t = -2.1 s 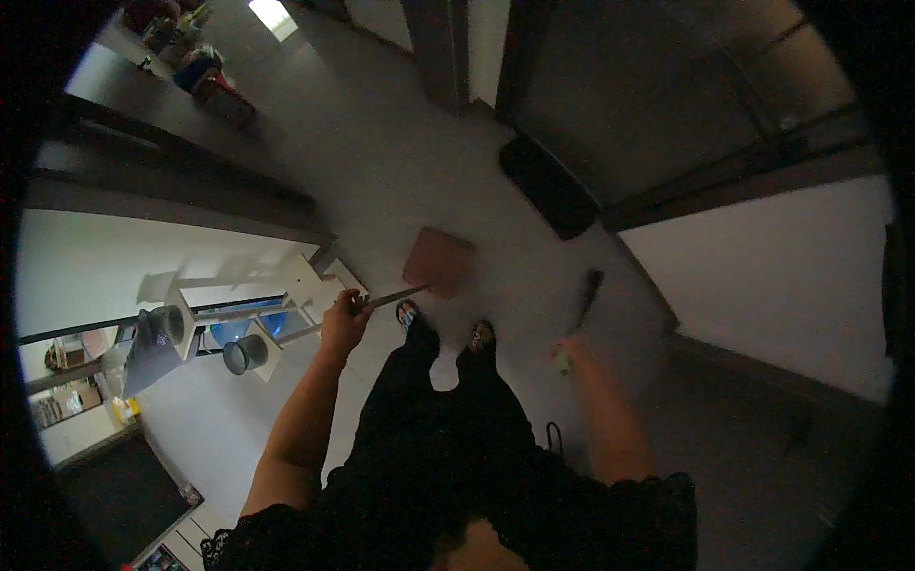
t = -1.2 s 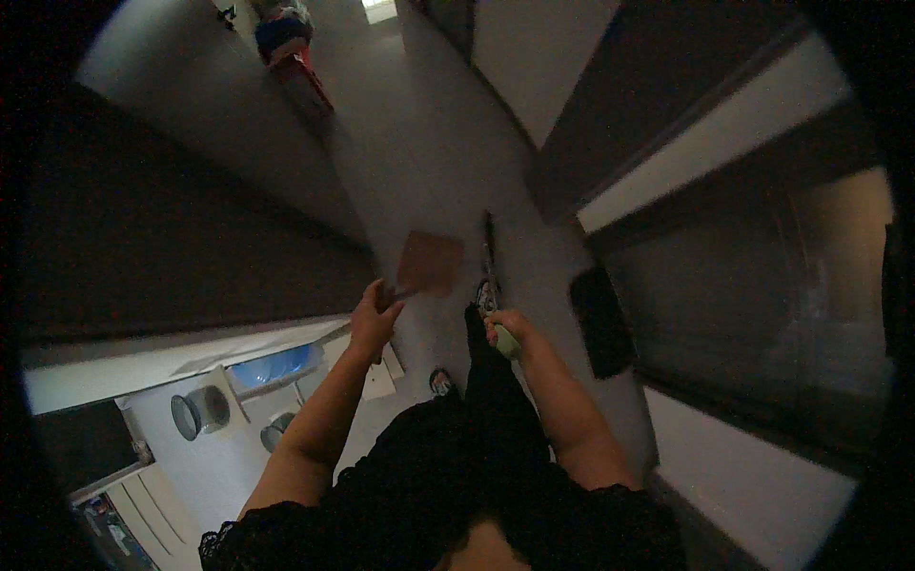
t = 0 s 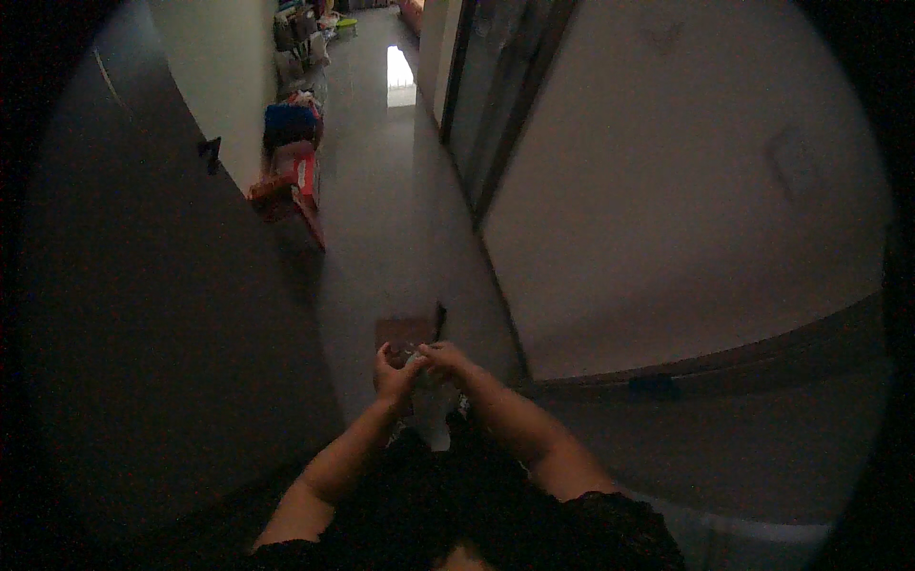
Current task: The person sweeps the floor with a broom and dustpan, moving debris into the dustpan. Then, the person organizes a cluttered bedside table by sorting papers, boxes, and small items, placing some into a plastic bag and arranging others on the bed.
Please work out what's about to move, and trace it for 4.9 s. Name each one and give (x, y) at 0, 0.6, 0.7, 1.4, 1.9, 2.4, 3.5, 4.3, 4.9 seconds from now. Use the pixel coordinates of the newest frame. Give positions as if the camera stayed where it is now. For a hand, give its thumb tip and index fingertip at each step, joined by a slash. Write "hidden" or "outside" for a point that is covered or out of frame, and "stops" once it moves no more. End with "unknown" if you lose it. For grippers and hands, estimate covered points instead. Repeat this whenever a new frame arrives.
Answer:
reddish-brown long-handled dustpan: (403, 335) (399, 292) (389, 287) (377, 271) (378, 275) (348, 307) (350, 273) (343, 315) (353, 384)
broom with metal pole and green grip: (436, 331) (427, 305) (416, 298) (407, 279) (422, 303) (462, 321) (442, 165) (390, 270) (379, 308)
left hand: (419, 351)/(388, 338) (388, 306)/(368, 297) (392, 299)/(370, 291) (401, 303)/(383, 289) (376, 314)/(363, 300) (339, 354)/(329, 331) (356, 338)/(339, 325) (359, 397)/(341, 386) (383, 470)/(363, 462)
right hand: (423, 341)/(427, 338) (762, 143)/(759, 143) (746, 145)/(742, 143) (398, 292)/(403, 306) (444, 341)/(444, 348) (477, 369)/(486, 366) (471, 184)/(472, 183) (462, 262)/(444, 256) (447, 284)/(427, 285)

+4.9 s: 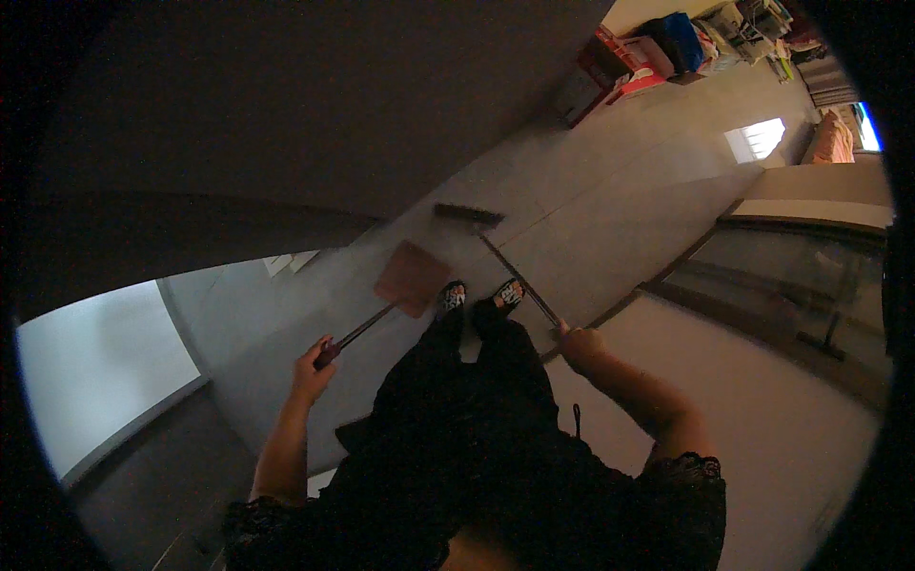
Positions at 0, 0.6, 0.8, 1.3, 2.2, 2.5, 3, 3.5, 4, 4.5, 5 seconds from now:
reddish-brown long-handled dustpan: (409, 283) (379, 315) (398, 294) (452, 269) (539, 243) (595, 218) (674, 155) (693, 114) (705, 105) (694, 98) (703, 104)
broom with metal pole and green grip: (513, 270) (499, 282) (547, 281) (577, 287) (602, 279) (669, 276) (720, 234) (766, 194) (733, 129) (727, 150) (720, 166)
left hand: (331, 368)/(329, 339) (307, 393)/(304, 369) (311, 368)/(313, 343) (367, 307)/(382, 278) (460, 236)/(475, 208) (535, 197)/(543, 172) (628, 131)/(634, 111) (671, 112)/(667, 94) (685, 107)/(678, 89) stops
right hand: (568, 347)/(561, 319) (581, 340)/(571, 319) (636, 349)/(626, 326) (575, 353)/(581, 344) (613, 370)/(611, 362) (680, 358)/(677, 342) (704, 277)/(704, 279) (765, 226)/(763, 226) (742, 173)/(740, 168) (774, 218)/(763, 204) (738, 226)/(733, 218)

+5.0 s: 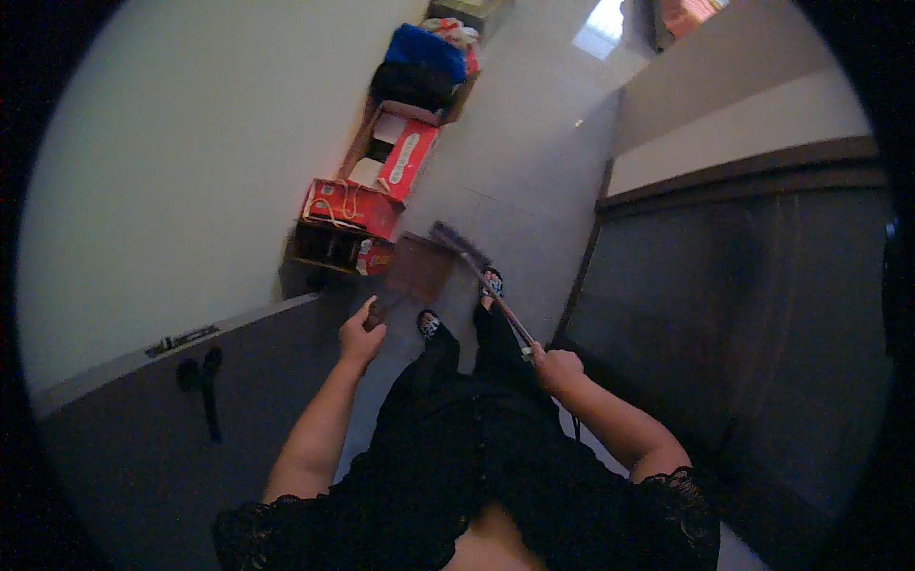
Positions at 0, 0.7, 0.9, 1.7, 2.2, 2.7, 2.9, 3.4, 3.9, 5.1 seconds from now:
reddish-brown long-handled dustpan: (417, 270) (508, 167) (526, 117) (560, 22) outside outside outside outside outside outside
broom with metal pole and green grip: (495, 294) (568, 189) (617, 142) (644, 73) (623, 13) outside outside outside outside outside
left hand: (384, 327)/(376, 297) (463, 202)/(456, 176) (482, 141)/(476, 118) (527, 24)/(524, 14) outside outside outside outside outside outside
right hand: (543, 365)/(540, 345) (601, 255)/(601, 249) (644, 203)/(643, 195) (652, 102)/(655, 104) (651, 42)/(650, 43) (640, 10)/(638, 11) outside (651, 1)/(649, 3) outside (651, 12)/(651, 15)

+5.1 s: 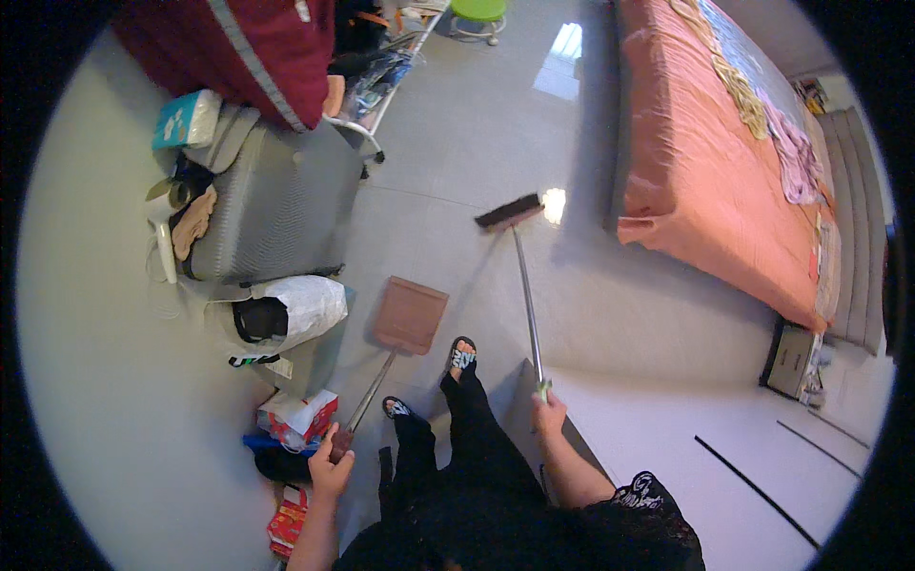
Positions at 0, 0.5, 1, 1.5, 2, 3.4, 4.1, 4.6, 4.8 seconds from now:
reddish-brown long-handled dustpan: (407, 320) (430, 316) (431, 335) (373, 379) (335, 410) (325, 438) (320, 449) stops
broom with metal pole and green grip: (526, 291) (586, 220) (551, 381) (591, 371) (413, 374) (387, 392) (454, 464) (371, 486) (381, 492)
left hand: (349, 458)/(336, 429) (349, 450)/(338, 418) (326, 437)/(326, 406) (299, 477)/(296, 448) (279, 475)/(276, 450) (288, 477)/(284, 454) (272, 476)/(272, 455) (275, 467)/(279, 447) (274, 466)/(276, 449)
right hand: (535, 394)/(538, 393) (585, 270)/(579, 280) (543, 465)/(540, 461) (578, 394)/(580, 393) (422, 449)/(429, 444) (427, 457)/(430, 443) (483, 537)/(486, 523) (393, 542)/(395, 531) (410, 563)/(415, 545)

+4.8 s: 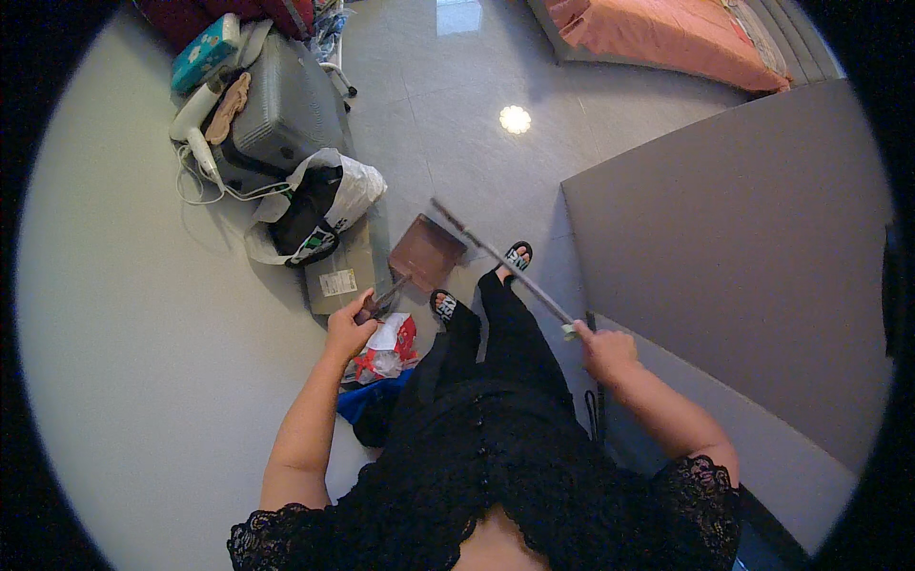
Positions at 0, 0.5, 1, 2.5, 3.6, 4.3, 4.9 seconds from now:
reddish-brown long-handled dustpan: (425, 256) (435, 248) (468, 183) (641, 27) (701, 42) (741, 57) (756, 61)
broom with metal pole and green grip: (510, 267) (507, 266) (583, 189) (691, 86) (711, 68) (740, 81) (752, 76)
left hand: (373, 321)/(369, 288) (376, 317)/(378, 282) (391, 247)/(394, 212) (594, 3)/(600, 2) (668, 13)/(672, 14) (717, 31)/(719, 31) (738, 38)/(738, 38)
right hand: (592, 351)/(583, 323) (558, 348)/(553, 326) (613, 268)/(617, 249) (674, 93)/(672, 98) (716, 89)/(717, 94) (744, 99)/(743, 102) (756, 93)/(756, 95)

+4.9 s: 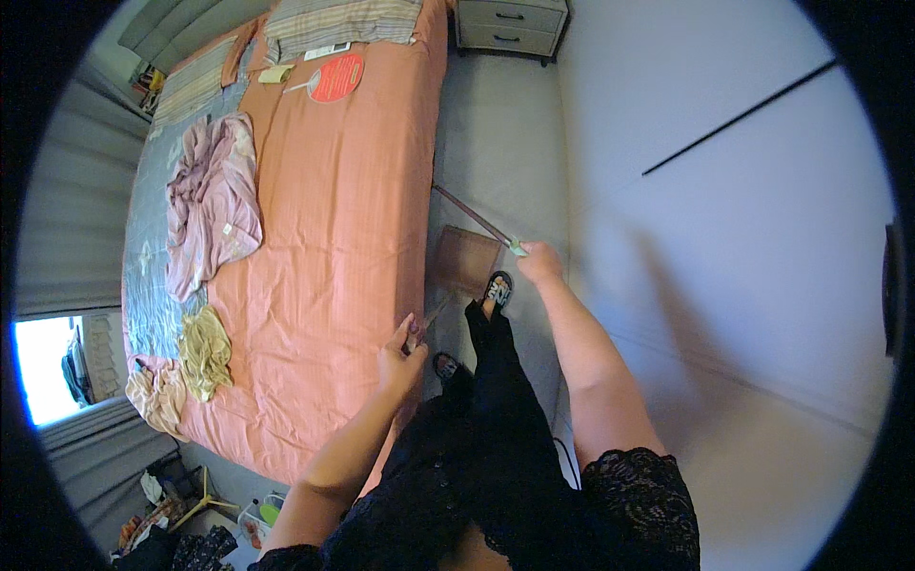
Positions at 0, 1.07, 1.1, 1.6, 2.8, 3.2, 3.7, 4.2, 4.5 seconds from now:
reddish-brown long-handled dustpan: (463, 264) (472, 106) (472, 104) (481, 64) (484, 78) (489, 83) (503, 106) (514, 173) (532, 208)
broom with metal pole and green grip: (475, 217) (546, 114) (549, 109) (495, 48) (549, 171) (544, 216) (521, 123) (544, 276) (526, 358)
left hand: (422, 347)/(412, 316) (439, 167)/(430, 146) (438, 164)/(429, 144) (446, 104)/(438, 93) (428, 111)/(428, 96) (425, 104)/(427, 92) (428, 120)/(432, 104) (409, 145)/(435, 129) (434, 144)/(461, 137)
right hand: (524, 257)/(522, 247) (595, 151)/(596, 146) (599, 148)/(600, 142) (531, 71)/(534, 69) (550, 238)/(558, 242) (535, 311)/(548, 307) (524, 170)/(535, 169) (520, 357)/(529, 358) (475, 446)/(487, 446)

